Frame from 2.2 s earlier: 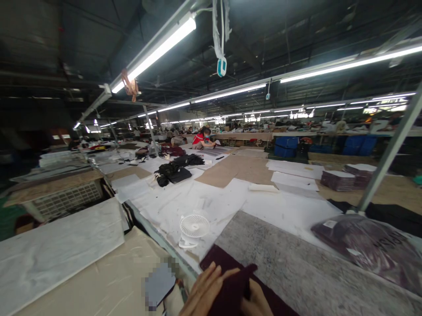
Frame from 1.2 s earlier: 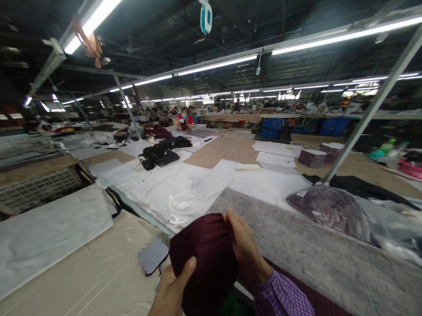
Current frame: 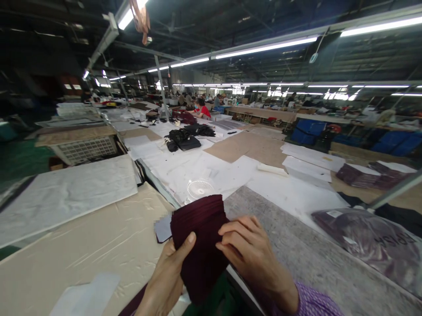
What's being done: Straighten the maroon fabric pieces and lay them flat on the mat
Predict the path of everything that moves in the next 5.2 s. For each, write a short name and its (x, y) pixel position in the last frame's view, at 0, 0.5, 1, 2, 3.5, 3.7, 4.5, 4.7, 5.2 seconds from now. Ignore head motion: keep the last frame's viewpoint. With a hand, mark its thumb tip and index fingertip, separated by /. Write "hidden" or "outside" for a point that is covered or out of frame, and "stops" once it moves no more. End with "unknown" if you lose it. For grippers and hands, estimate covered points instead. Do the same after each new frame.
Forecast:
stack of maroon fabric pieces: (201, 244) (202, 257) (199, 254) (208, 249) (201, 250) (197, 250) (203, 254) stops
left hand: (196, 231)/(200, 222) (199, 245)/(208, 236) (191, 238)/(199, 231) (199, 240)/(204, 229) (193, 241)/(195, 227) (189, 241)/(192, 227) (198, 254)/(200, 240) stops
right hand: (220, 238)/(225, 245) (210, 239)/(211, 239) (222, 249)/(221, 242) (223, 242)/(224, 244) (222, 263)/(219, 270) (221, 264)/(218, 267) (221, 244)/(223, 254) (221, 246)/(225, 259) (222, 240)/(223, 222)

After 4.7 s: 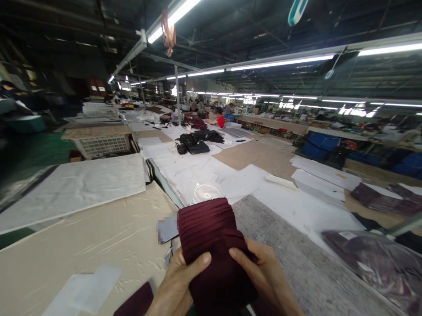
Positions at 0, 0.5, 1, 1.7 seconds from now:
stack of maroon fabric pieces: (214, 254) (215, 255) (215, 256) (212, 262)
left hand: (212, 253)/(213, 238) (210, 251)/(211, 237) (211, 257)/(211, 238) (216, 257)/(220, 245)
right hand: (230, 248)/(234, 262) (233, 242)/(234, 225) (230, 239)/(233, 249) (212, 252)/(211, 241)

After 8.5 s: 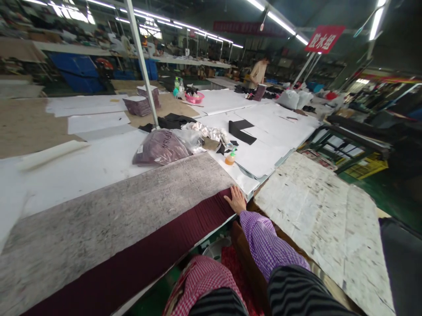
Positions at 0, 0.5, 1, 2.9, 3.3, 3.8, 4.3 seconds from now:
right hand: (226, 197)/(230, 188) (222, 199)/(223, 190) (108, 275)/(104, 263) unknown

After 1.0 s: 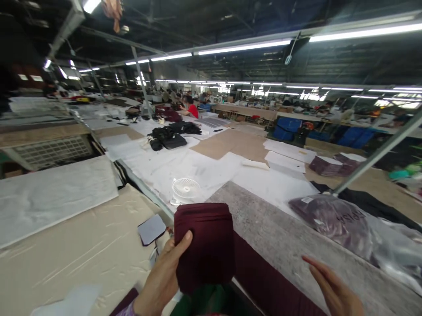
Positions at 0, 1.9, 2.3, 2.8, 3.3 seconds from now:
stack of maroon fabric pieces: (205, 246) (188, 255) (185, 259) (183, 262) (184, 257)
left hand: (193, 232)/(196, 225) (178, 241)/(182, 228) (177, 247)/(183, 235) (178, 253)/(181, 236) (177, 244)/(181, 233)
right hand: (299, 264)/(294, 253) (202, 245)/(201, 232) (198, 250)/(199, 231) (193, 246)/(190, 235) (193, 242)/(194, 232)

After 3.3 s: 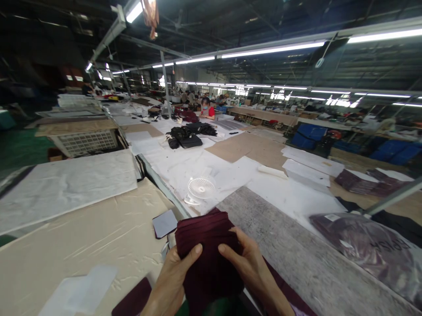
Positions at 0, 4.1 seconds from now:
right hand: (218, 244)/(218, 235) outside

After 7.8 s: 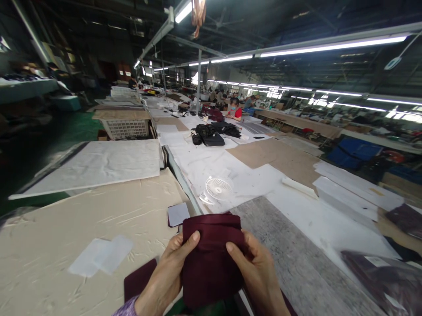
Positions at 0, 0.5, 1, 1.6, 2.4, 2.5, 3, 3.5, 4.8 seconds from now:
stack of maroon fabric pieces: (212, 257) (207, 256) (199, 255) (195, 257) (191, 235) (188, 234) (196, 244) (194, 254) (198, 256)
left hand: (202, 233)/(204, 232) (199, 233)/(205, 231) (192, 237)/(199, 231) (190, 237)/(196, 234) (178, 222)/(182, 218) (176, 221)/(180, 217) (183, 229)/(188, 221) unknown
right hand: (228, 242)/(227, 245) (225, 238)/(227, 218) (215, 243)/(214, 232) (211, 244)/(208, 234) (208, 244)/(199, 247) (206, 247)/(198, 252) (212, 230)/(206, 222) (209, 237)/(204, 236) (215, 240)/(209, 235)

